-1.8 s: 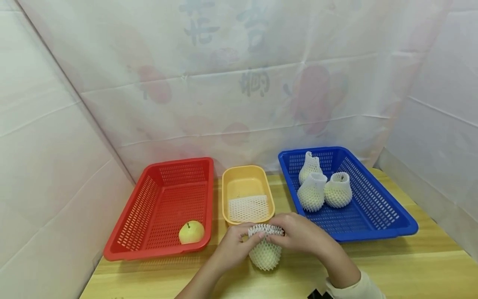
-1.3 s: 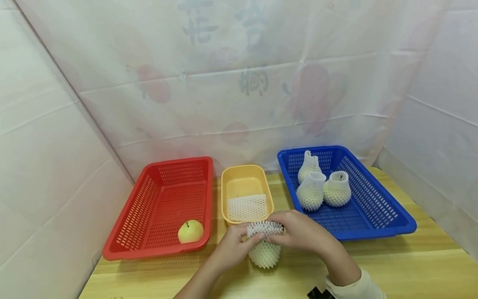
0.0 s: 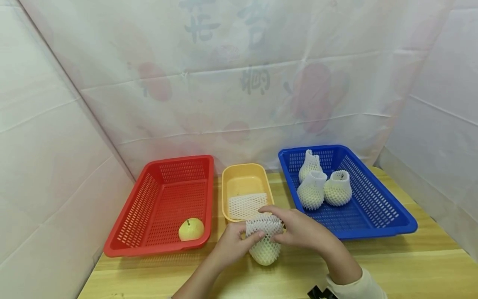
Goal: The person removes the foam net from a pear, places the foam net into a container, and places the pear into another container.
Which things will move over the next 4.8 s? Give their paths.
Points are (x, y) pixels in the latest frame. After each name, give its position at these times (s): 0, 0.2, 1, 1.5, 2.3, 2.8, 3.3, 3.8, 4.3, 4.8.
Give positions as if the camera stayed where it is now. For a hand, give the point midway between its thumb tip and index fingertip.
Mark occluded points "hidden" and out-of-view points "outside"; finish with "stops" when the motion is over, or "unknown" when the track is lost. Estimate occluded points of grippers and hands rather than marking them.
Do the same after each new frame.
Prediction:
white foam net: (264, 235) (265, 233) (264, 230) (263, 228) (263, 222) (262, 221) (252, 211) (250, 207) (244, 188) (243, 183)
left hand: (269, 235) (270, 236) (271, 236) (270, 234) (266, 231) (265, 230) (260, 222) (251, 203) (242, 189) (239, 187)
right hand: (269, 228) (269, 226) (270, 219) (268, 220) (268, 217) (270, 227) (267, 209) (264, 205) (264, 185) (266, 178)

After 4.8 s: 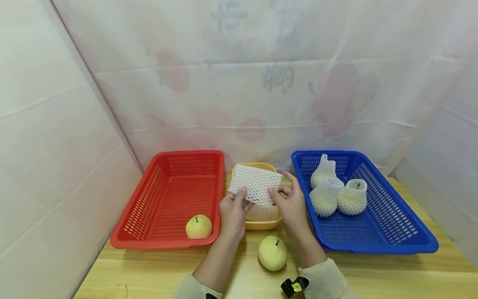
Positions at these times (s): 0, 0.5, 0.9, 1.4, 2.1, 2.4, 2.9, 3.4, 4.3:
left hand: (250, 188) (239, 186) (257, 195) (264, 214) (264, 214) (266, 213) (269, 213) (276, 226) (286, 253)
right hand: (279, 180) (281, 178) (275, 186) (266, 186) (269, 189) (262, 198) (263, 196) (262, 196) (276, 247)

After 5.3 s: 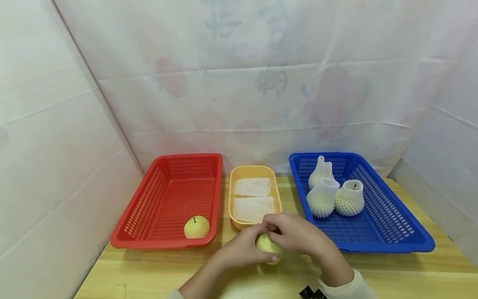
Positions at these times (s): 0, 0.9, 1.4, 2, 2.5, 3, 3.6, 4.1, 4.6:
yellow pear: (269, 248) (268, 246) (268, 246) (271, 246) (270, 246) (270, 246) (267, 235) (261, 224) (252, 215)
left hand: (282, 250) (283, 244) (284, 245) (285, 243) (285, 244) (285, 245) (279, 234) (264, 217) (256, 209)
right hand: (272, 238) (270, 234) (272, 236) (273, 235) (273, 235) (269, 236) (266, 223) (262, 213) (255, 213)

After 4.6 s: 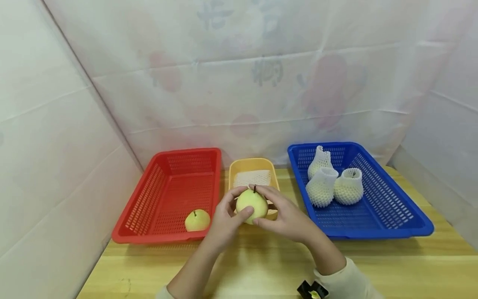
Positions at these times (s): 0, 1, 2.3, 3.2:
yellow pear: (252, 207) (183, 197) (173, 220) (178, 225)
left hand: (255, 200) (194, 194) (183, 220) (207, 193)
right hand: (254, 205) (183, 199) (194, 216) (329, 169)

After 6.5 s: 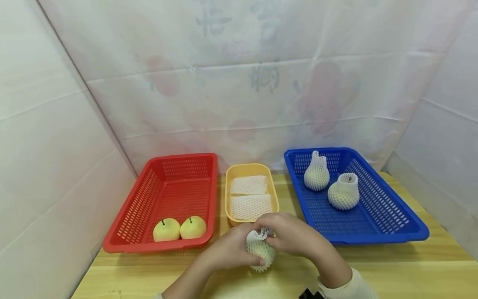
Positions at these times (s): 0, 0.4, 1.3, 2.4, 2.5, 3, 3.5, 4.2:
white foam net: (259, 249) (258, 249) (258, 248) (258, 246) (258, 245) (258, 242) (258, 242) (258, 237)
right hand: (263, 240) (260, 238) (265, 238) (270, 243) (270, 246) (268, 243) stops

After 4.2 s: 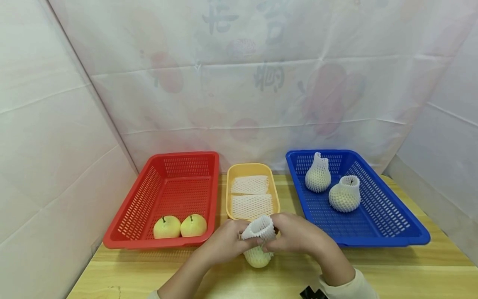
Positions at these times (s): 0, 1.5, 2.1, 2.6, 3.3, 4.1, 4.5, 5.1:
white foam net: (258, 237) (260, 233) (259, 230) (258, 224) (258, 217) (256, 215) (257, 211) (255, 215)
left hand: (265, 246) (267, 244) (265, 243) (267, 234) (261, 223) (259, 219) (256, 215) (251, 210)
right hand: (266, 246) (267, 244) (267, 243) (263, 238) (265, 232) (263, 228) (267, 215) (267, 222)

